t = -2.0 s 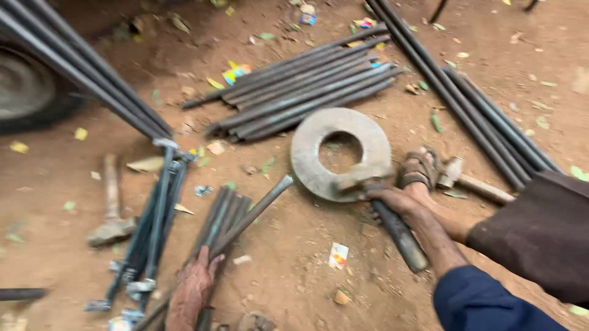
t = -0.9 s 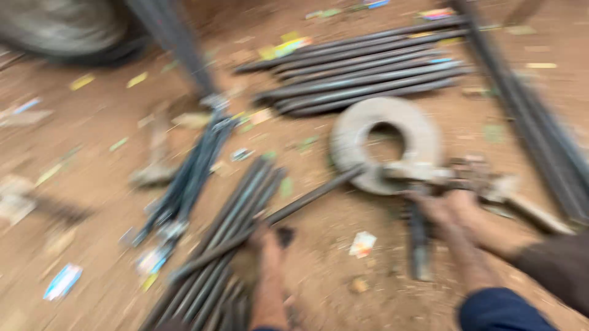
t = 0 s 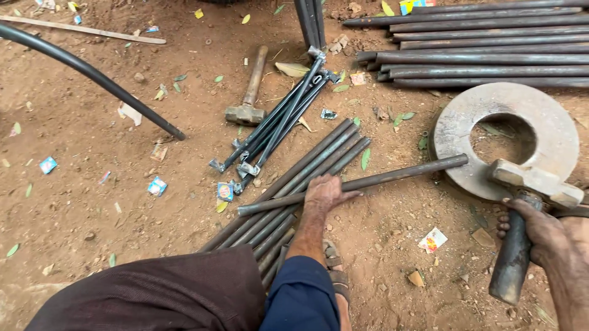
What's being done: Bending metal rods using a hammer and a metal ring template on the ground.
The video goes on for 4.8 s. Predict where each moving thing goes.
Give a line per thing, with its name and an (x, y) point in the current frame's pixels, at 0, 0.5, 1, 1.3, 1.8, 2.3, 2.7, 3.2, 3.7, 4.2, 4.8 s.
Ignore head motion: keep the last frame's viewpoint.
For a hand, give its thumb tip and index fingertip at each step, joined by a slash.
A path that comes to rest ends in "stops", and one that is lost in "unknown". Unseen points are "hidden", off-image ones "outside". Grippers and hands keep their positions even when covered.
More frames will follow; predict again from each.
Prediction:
sledge hammer with dark handle: (525, 216) (525, 219) (528, 214) (527, 211) (529, 218) (529, 224) outside outside (518, 197) (510, 206) (510, 234)
metal rod with bluish tip: (353, 186) (334, 190) (345, 179) (349, 183) (350, 186) (337, 190) (327, 199) (319, 205) (321, 200) (327, 199) (329, 198)
left hand: (361, 196)/(332, 190) (362, 198)/(332, 194) (364, 190)/(337, 183) (361, 192)/(330, 191) (366, 195)/(333, 192) (361, 195)/(334, 194) (359, 204)/(327, 205) (358, 204)/(331, 200) (363, 204)/(332, 202) (364, 201)/(333, 202) (358, 200)/(339, 177)
right hand: (511, 201)/(504, 205) (502, 215)/(534, 211) (480, 208)/(501, 208) (510, 202)/(514, 208) (507, 212)/(525, 216) (538, 216)/(541, 227) outside (570, 183)/(588, 185) (497, 185)/(509, 183) (490, 202)/(496, 201) (488, 227)/(506, 231)

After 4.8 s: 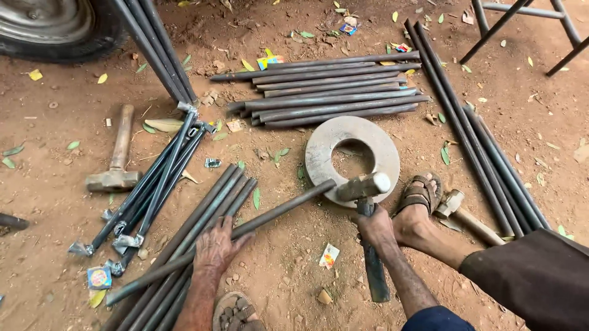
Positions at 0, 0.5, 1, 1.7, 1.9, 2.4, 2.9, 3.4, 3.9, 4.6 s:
sledge hammer with dark handle: (367, 219) (370, 211) (360, 201) (403, 159) (366, 193) (355, 201) (364, 191) (358, 203) (366, 209) (374, 208)
metal rod with bluish tip: (224, 240) (231, 234) (248, 224) (227, 249) (226, 251) (217, 254) (227, 252) (215, 254) (229, 250) (243, 245)
left hand: (252, 232)/(230, 216) (252, 237)/(228, 237) (258, 228)/(232, 239) (258, 241)/(232, 255) (258, 243)/(230, 258) (261, 241)/(235, 254) (262, 241)/(235, 250) (260, 241)/(233, 253) (261, 240)/(236, 254) (256, 237)/(242, 243)
right hand: (353, 218)/(365, 217) (354, 210)/(362, 212) (349, 206)/(357, 205) (380, 159)/(383, 170) (350, 193)/(359, 188) (342, 203)/(348, 197) (352, 195)/(362, 192) (349, 208)/(355, 194) (353, 212)/(362, 207) (359, 214)/(370, 205)

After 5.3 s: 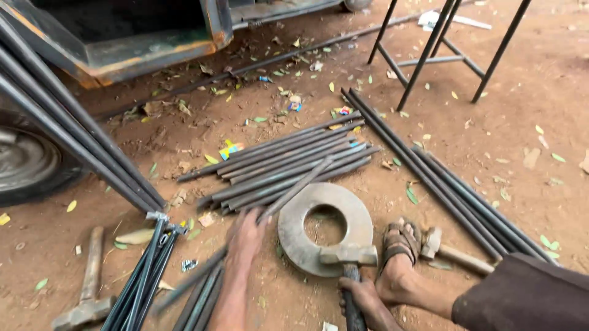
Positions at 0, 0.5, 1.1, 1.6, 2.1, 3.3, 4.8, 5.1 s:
sledge hammer with dark handle: (352, 279) (346, 277) (348, 280) (348, 280) (351, 287) (351, 288) (353, 294) (354, 294)
metal rod with bluish tip: (250, 228) (286, 197) stops
left hand: (268, 216)/(260, 209) outside outside outside (231, 330)/(216, 324) (234, 330)/(218, 321) (228, 324)/(216, 323) (227, 319)/(214, 326)
right hand: (341, 281)/(342, 288) (336, 276)/(340, 284) (335, 276)/(339, 278) (334, 277)/(338, 283) (339, 283)/(340, 287) (339, 286)/(339, 290) (341, 292)/(339, 294) (341, 292)/(340, 293)

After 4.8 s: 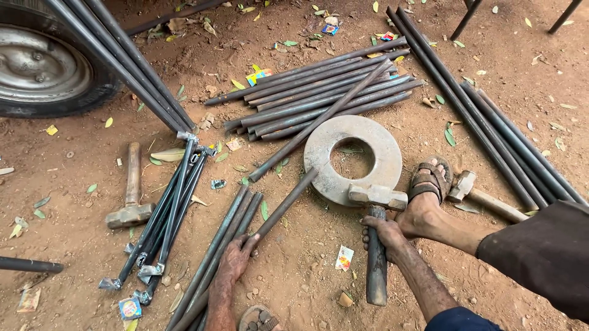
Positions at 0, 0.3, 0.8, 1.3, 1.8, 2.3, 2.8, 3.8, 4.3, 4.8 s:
sledge hammer with dark handle: (377, 224) (378, 224) (376, 217) (375, 224) (475, 114) (405, 158) (370, 189) (377, 221) (381, 203) (361, 196)
dark brown metal rod: (245, 249) (246, 250) (249, 254) (244, 265) (237, 264) (241, 269) (245, 261) (250, 267) (253, 262) (259, 266)
left hand: (257, 236)/(246, 235) (256, 232)/(244, 238) (266, 246)/(249, 242) (274, 250)/(256, 252) (276, 244)/(252, 257) (278, 245)/(255, 257) (275, 250)/(258, 252) (278, 255)/(255, 240) (270, 255)/(255, 259) (278, 255)/(261, 272)
right hand: (365, 221)/(362, 223) (365, 221)/(363, 222) (359, 219)/(379, 209) (359, 231)/(374, 209) (411, 119)/(426, 119) (380, 161)/(386, 161) (350, 196)/(356, 199) (367, 225)/(377, 220) (368, 211)/(371, 211) (353, 186)/(358, 183)

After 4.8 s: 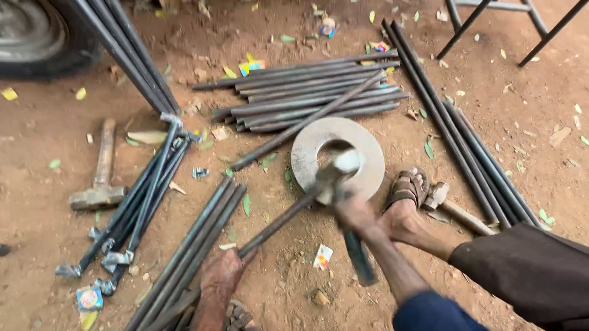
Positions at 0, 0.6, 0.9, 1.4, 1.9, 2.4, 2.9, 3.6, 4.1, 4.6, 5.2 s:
sledge hammer with dark handle: (344, 200) (343, 201) (349, 201) (356, 203) (354, 197) (355, 194) (362, 197) (360, 216) (360, 218) (359, 218) (349, 201)
dark brown metal rod: (232, 261) (227, 263) (228, 266) (216, 262) (206, 264) (217, 262) (236, 264) (238, 260) (164, 184) (222, 243) (232, 224)
left hand: (254, 252)/(233, 268) (252, 256)/(231, 269) (251, 260)/(231, 270) (244, 250)/(233, 245) (229, 248)/(231, 242) (231, 251)/(236, 234) (258, 256)/(243, 254) (260, 250)/(248, 265) (169, 178)/(179, 179) (218, 231)/(223, 240) (247, 223)/(222, 218)
right hand: (338, 190)/(343, 188) (334, 204)/(337, 208) (337, 202)/(340, 197) (344, 204)/(349, 202) (344, 199)/(342, 203) (343, 202)/(344, 203) (351, 197)/(350, 197) (349, 213)/(349, 216) (348, 215)/(347, 219) (349, 220)/(352, 223) (339, 206)/(344, 209)

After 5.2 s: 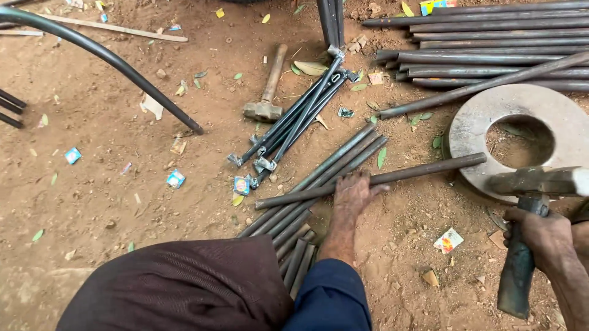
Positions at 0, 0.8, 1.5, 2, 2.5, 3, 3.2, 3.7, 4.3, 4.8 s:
sledge hammer with dark handle: (530, 216) (533, 225) (519, 221) (525, 228) (524, 240) outside outside outside outside (515, 238)
dark brown metal rod: (371, 181) (369, 185) (368, 185) (364, 186) (340, 196) (333, 197) (333, 197) (336, 206) (341, 197) (332, 206)
left hand: (387, 186)/(363, 171) (385, 195)/(355, 189) (385, 192)/(358, 190) (383, 192)/(356, 189) (382, 199)/(352, 196) (374, 203)/(347, 197) (370, 203)/(347, 195) (360, 203)/(349, 200) (372, 204)/(355, 199) (373, 203)/(350, 199)
right hand: (510, 216)/(515, 222) (512, 223)/(509, 224) (498, 225)/(508, 232) (503, 227)/(508, 230) (503, 236)/(508, 244) outside outside outside outside (496, 237)/(508, 236)

